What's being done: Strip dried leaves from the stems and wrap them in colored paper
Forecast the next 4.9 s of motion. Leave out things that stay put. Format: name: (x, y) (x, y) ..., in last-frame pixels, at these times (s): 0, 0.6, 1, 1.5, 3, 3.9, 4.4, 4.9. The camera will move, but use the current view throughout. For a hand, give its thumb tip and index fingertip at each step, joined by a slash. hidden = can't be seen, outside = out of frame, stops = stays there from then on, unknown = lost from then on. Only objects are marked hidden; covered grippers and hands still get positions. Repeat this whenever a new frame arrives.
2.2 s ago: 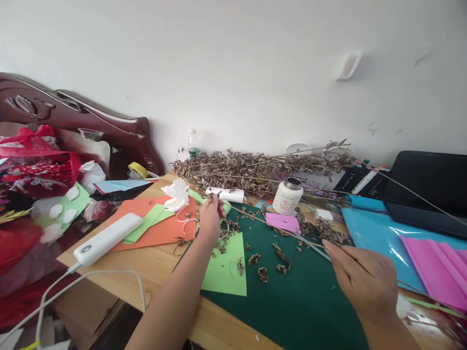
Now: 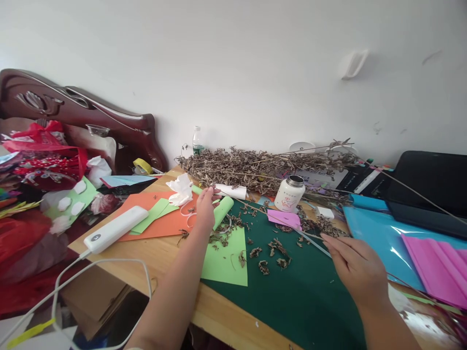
long dried plant stem: (299, 231) (299, 230) (302, 233) (332, 230) (329, 241) (297, 234) (302, 233) (296, 236)
left hand: (213, 188)/(216, 186) (234, 203)/(239, 203) (227, 194)/(233, 192) (246, 203)/(255, 212) (249, 204)/(257, 214) (241, 205)/(242, 200) (242, 202)/(242, 208) (244, 201)/(242, 208)
right hand: (329, 244)/(322, 236) (329, 245)/(321, 237) (332, 245)/(325, 240) (377, 244)/(372, 234) (367, 249)/(362, 229) (348, 247)/(333, 246) (353, 245)/(340, 245) (333, 251)/(321, 248)

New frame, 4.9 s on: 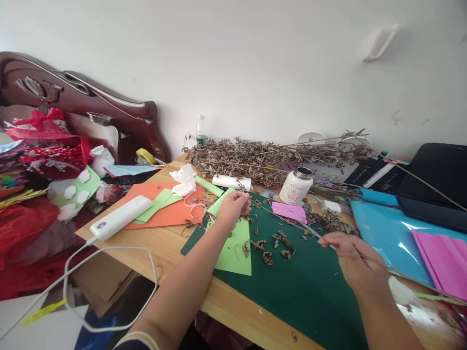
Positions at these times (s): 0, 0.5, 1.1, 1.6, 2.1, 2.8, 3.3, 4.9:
left hand: (249, 193)/(247, 199) (244, 192)/(241, 199) (240, 191)/(240, 194) (243, 194)/(242, 200) (241, 193)/(237, 200) (251, 196)/(249, 203) (278, 223)/(274, 231) (238, 190)/(236, 193)
right hand: (341, 244)/(328, 241) (338, 248)/(324, 245) (349, 243)/(336, 239) (351, 239)/(339, 236) (349, 232)/(337, 232) (349, 234)/(340, 234) (327, 237)/(316, 236) unknown

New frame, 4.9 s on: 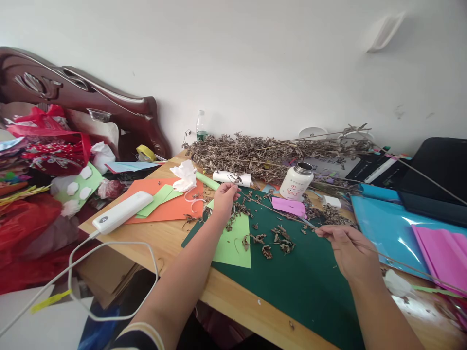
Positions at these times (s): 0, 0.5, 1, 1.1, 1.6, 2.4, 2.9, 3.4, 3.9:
long dried plant stem: (303, 221) (301, 223) (306, 222) (306, 222) (341, 215) (372, 235) (358, 221) (352, 220) (358, 218)
left hand: (238, 185)/(236, 188) (238, 184)/(236, 188) (237, 186)/(239, 198) (240, 187)/(242, 198) (263, 217)/(264, 223) (241, 190)/(240, 195) (268, 216)/(271, 212) (256, 193)/(256, 199) (224, 177)/(225, 181)

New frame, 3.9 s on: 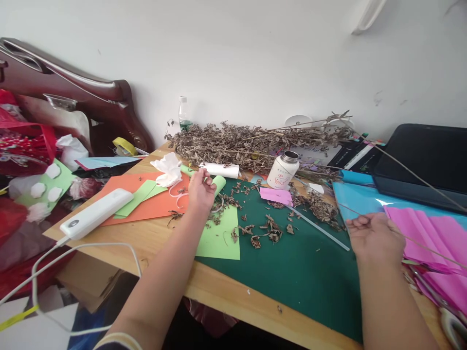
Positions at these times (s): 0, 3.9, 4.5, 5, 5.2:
left hand: (209, 170)/(210, 174) (230, 349)/outside (266, 219)/(264, 215) (275, 249)/(268, 220) (283, 260)/(277, 226)
right hand: (369, 210)/(364, 218) (308, 204)/(305, 197) (301, 209)/(299, 207) (305, 210)/(317, 196) (306, 209)/(322, 196)

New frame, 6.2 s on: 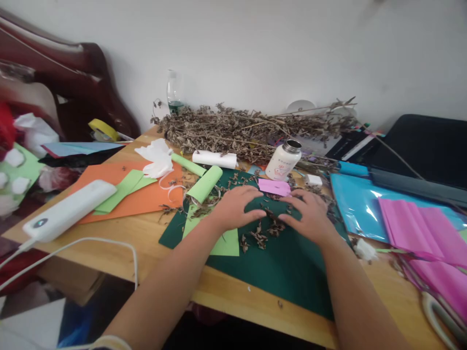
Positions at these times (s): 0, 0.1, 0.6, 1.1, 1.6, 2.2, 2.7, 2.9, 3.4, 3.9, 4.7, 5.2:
small sprig of dried leaves: (271, 219) (271, 219) (271, 219) (271, 219) (270, 217) (270, 215) (269, 212) (268, 210) (268, 208) (269, 215) (270, 211) (272, 210)
left hand: (263, 212)/(261, 194) (254, 196)/(253, 187) (250, 191)/(250, 188) (265, 256)/(270, 216) (258, 229)/(258, 228) (264, 217)/(264, 219) (267, 216)/(258, 225) (262, 208)/(257, 218) (263, 205)/(261, 212) (268, 218)/(262, 226) (268, 216)/(268, 213) (262, 208)/(261, 209)
right hand: (281, 214)/(282, 198) (267, 230)/(267, 206) (275, 219)/(276, 197) (284, 224)/(283, 207) (282, 226)/(280, 228) (278, 222)/(276, 213) (274, 218)/(272, 220) (275, 219)/(275, 222) (275, 219)/(275, 218) (274, 216)/(271, 215) (270, 213)/(269, 213) (281, 205)/(280, 204)

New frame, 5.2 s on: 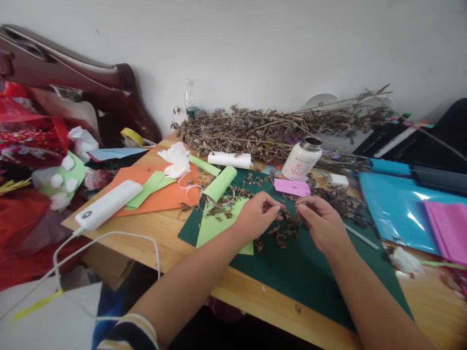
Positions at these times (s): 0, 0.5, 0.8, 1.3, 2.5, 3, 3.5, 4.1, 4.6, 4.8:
small sprig of dried leaves: (289, 210) (292, 208) (294, 204) (299, 203) (283, 209) (280, 209) (285, 215) (284, 213) (283, 210) (281, 209)
left hand: (278, 208)/(276, 209) (280, 216)/(283, 214) (282, 211)/(280, 221) (281, 209)/(274, 219) (277, 202)/(274, 216) (273, 196)/(272, 213) (286, 211)/(276, 224) (261, 185)/(259, 201) (278, 203)/(271, 216) (278, 203)/(271, 216)
right hand: (298, 205)/(298, 204) (298, 206)/(301, 203) (300, 203)/(301, 200) (306, 201)/(303, 206) (293, 210)/(293, 221) (292, 209)/(294, 223) (280, 223)/(279, 212) (300, 212)/(295, 215) (295, 212)/(288, 194) (292, 214)/(284, 205)

